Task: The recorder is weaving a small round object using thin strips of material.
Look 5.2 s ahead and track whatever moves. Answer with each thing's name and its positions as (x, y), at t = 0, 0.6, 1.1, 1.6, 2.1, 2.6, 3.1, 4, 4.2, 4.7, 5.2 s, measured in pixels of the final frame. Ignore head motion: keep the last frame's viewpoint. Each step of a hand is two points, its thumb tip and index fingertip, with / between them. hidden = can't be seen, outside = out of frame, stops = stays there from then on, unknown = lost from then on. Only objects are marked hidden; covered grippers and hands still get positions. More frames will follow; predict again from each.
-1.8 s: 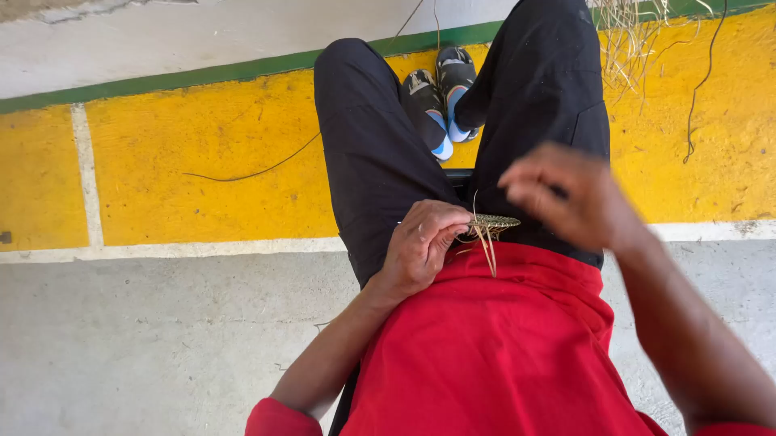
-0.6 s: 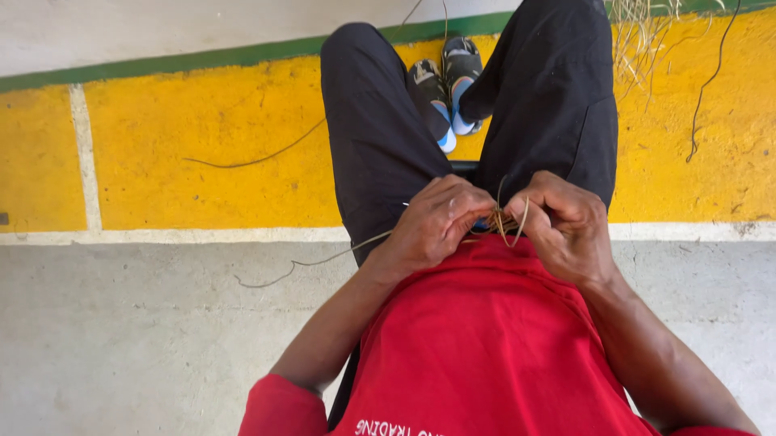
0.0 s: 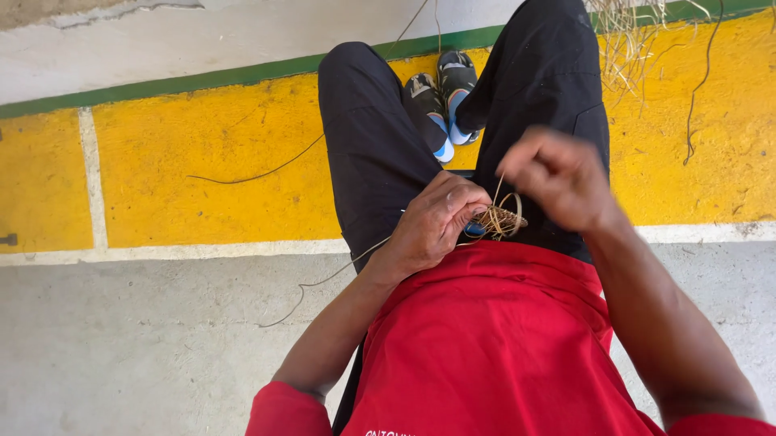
small round woven piece: (493, 220) (505, 210) (496, 209) (485, 203) (487, 207) (485, 212) (483, 210) (487, 227) (487, 229) (492, 230) (506, 223)
thin straw weaving strip: (501, 191) (526, 137) (538, 156) (522, 152) (522, 155) (510, 162) (508, 160) (503, 268) (501, 274) (495, 254) (498, 175)
left hand: (485, 207)/(484, 200) (493, 199)/(492, 189) (489, 200)/(493, 184) (491, 199)/(486, 182) (491, 202)/(484, 188) (481, 201)/(477, 192) (481, 199)/(479, 187) (485, 245)/(479, 228) (487, 247)/(482, 234) (480, 234)/(480, 221) (485, 222)/(490, 212)
right hand: (510, 170)/(512, 170) (534, 101)/(524, 108) (609, 250)/(573, 197) (509, 206)/(515, 199) (504, 204)/(508, 195) (498, 206)/(503, 201) (493, 201)/(501, 198) (502, 234)/(494, 223) (500, 240)/(494, 229) (519, 197)/(517, 189) (514, 117)/(509, 125)

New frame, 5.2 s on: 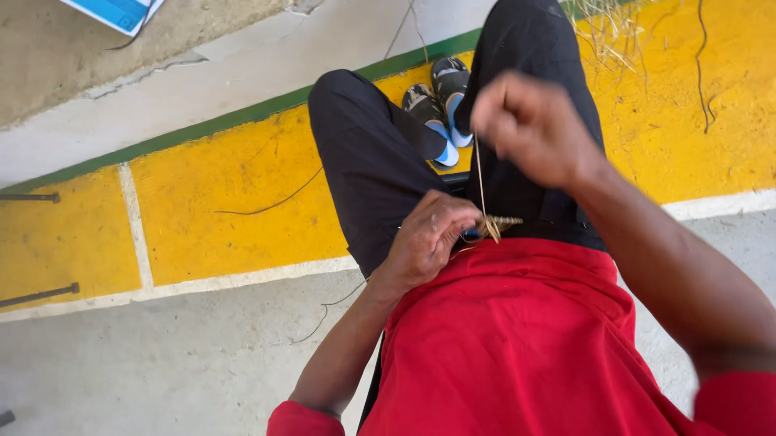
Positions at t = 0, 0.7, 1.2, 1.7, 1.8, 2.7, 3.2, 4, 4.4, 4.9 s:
small round woven piece: (492, 222) (496, 205) (492, 209) (475, 203) (474, 203) (473, 207) (474, 211) (476, 229) (480, 224) (476, 220)
thin straw weaving strip: (480, 176) (484, 170) (515, 159) (491, 149) (494, 148) (497, 152) (493, 161) (491, 258) (471, 198) (476, 195)
left hand: (473, 222)/(475, 212) (476, 190)/(476, 185) (472, 191)/(480, 181) (468, 187)/(474, 167) (470, 186)/(475, 166) (465, 190)/(473, 169) (471, 194)/(469, 186) (476, 243)/(465, 230) (464, 226)/(459, 216) (458, 211)/(463, 206)
right hand: (486, 119)/(484, 127) (474, 126)/(472, 129) (559, 134)/(555, 118) (492, 198)/(490, 188) (488, 197)/(487, 188) (485, 195)/(488, 190) (483, 199)/(487, 192) (487, 233)/(483, 221) (508, 178)/(510, 170) (492, 219)/(490, 208)

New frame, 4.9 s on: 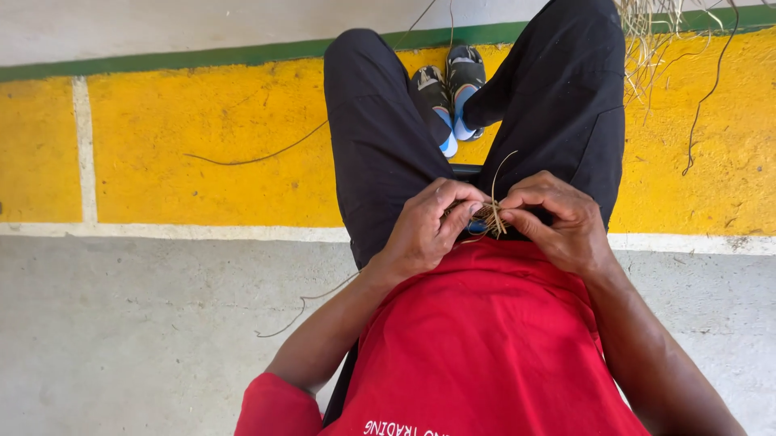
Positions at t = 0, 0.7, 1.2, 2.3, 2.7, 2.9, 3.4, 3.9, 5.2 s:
small round woven piece: (490, 214) (501, 208) (497, 203) (492, 201) (497, 221) (494, 226) (500, 200) (500, 202) (493, 202)
thin straw weaving strip: (493, 188) (548, 122) (533, 142) (528, 157) (504, 227) (500, 254) (496, 177) (504, 145) (516, 149)
left hand: (474, 202)/(480, 198) (490, 194)/(492, 185) (488, 185)/(504, 168) (490, 183)/(503, 164) (479, 216)/(472, 201) (484, 227)/(477, 211) (485, 184)/(487, 177) (482, 181)/(487, 176) (482, 177)/(495, 162)
right hand: (504, 215)/(506, 204) (576, 98)/(565, 118) (538, 227)/(537, 213) (508, 189)/(509, 184) (515, 188)/(508, 176) (498, 225)/(490, 214) (498, 165)/(488, 147) (504, 99)/(532, 128) (508, 188)/(516, 178)

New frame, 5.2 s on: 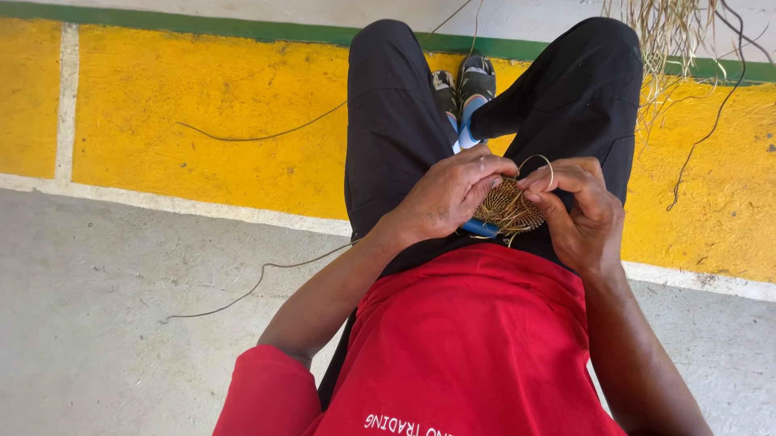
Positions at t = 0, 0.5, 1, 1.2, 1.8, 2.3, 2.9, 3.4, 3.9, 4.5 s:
small round woven piece: (507, 206) (502, 205) (485, 226) (478, 223) (485, 221) (479, 218) (511, 207) (515, 205) (503, 220) (503, 204)
thin straw weaving strip: (538, 156) (535, 173) (512, 249) (508, 261) (510, 257) (507, 252) (508, 207) (501, 180) (498, 208) (510, 162)
left hand: (499, 180)/(514, 167) (499, 182)/(515, 167) (477, 236)/(475, 203) (453, 239)/(452, 230) (486, 245)/(467, 227) (490, 235)/(459, 236) (489, 206)/(498, 191) (495, 195)/(499, 186) (483, 230)/(498, 214) (498, 187)/(496, 182)
right hand: (525, 194)/(535, 185) (517, 190)/(521, 186) (513, 246)/(509, 224) (514, 257)/(508, 234) (507, 239)/(509, 227) (505, 236)/(505, 224) (538, 178)/(526, 171) (507, 178)/(500, 174) (506, 231)/(515, 221) (512, 174)/(519, 167)

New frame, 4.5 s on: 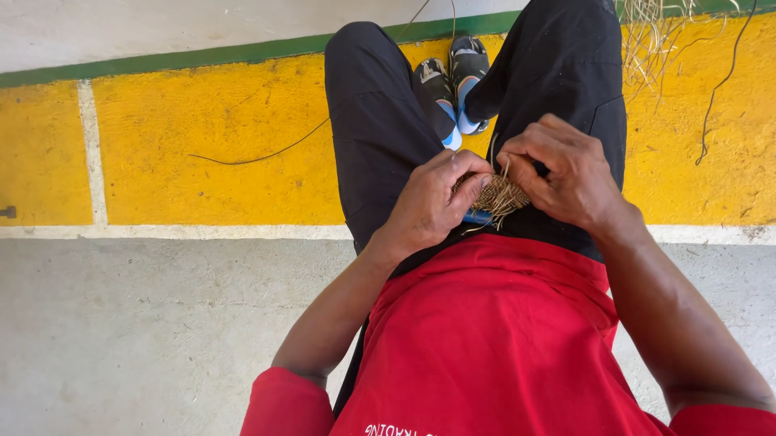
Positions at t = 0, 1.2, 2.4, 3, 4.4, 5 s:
small round woven piece: (496, 195) (495, 187) (483, 180) (481, 178) (488, 194) (499, 196)
thin straw weaving strip: (496, 151) (514, 127) (511, 137) (488, 87) (504, 123) (505, 153)
awl with blue-taped handle: (477, 218) (477, 218) (477, 218) (458, 216) (527, 235) (533, 246)
left hand: (487, 179)/(486, 174) (481, 166)/(478, 162) (471, 148)/(480, 142) (470, 166)/(473, 157) (483, 201)/(473, 194) (500, 224)/(497, 221)
right hand: (500, 164)/(506, 155) (504, 126)/(518, 142) (506, 206)/(511, 190) (465, 230)/(461, 210) (515, 238)/(511, 203) (525, 250)/(518, 216)

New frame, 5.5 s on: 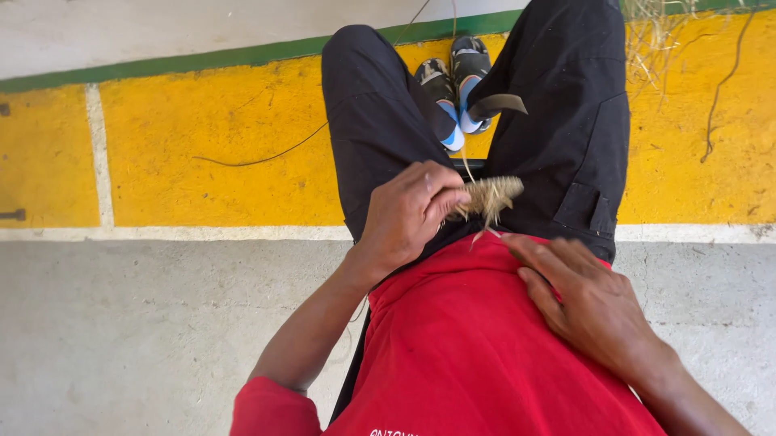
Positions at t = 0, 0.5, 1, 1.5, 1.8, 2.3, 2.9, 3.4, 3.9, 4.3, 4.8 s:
small round woven piece: (485, 195) (472, 220) (469, 219) (476, 219) (490, 213) (493, 207) (486, 196) (486, 196) (479, 198) (489, 192) (508, 189)
thin straw weaving strip: (485, 104) (520, 230) (516, 201) (520, 195) (518, 150) (536, 123) (519, 164) (524, 137) (514, 164) hidden hidden
awl with blue-taped handle: (524, 245) (544, 236) stops
left hand: (466, 195)/(457, 189) (467, 242)/(450, 231) (471, 236)/(453, 228) (470, 234)/(479, 224) (477, 199)/(480, 192) (482, 185)/(488, 179) (487, 163)/(495, 159) (487, 167)/(497, 159) (481, 166)/(493, 157) (480, 166)/(495, 158) (501, 163)/(512, 153)
right hand: (522, 270)/(514, 230) (493, 245)/(494, 232) (496, 240)/(501, 227) (498, 238)/(502, 223) (504, 193)/(502, 179) (528, 141)/(524, 162) (537, 206)/(531, 188) (518, 170)/(521, 159) (497, 179)/(499, 169) (502, 157)/(494, 149) (520, 137)/(513, 128)

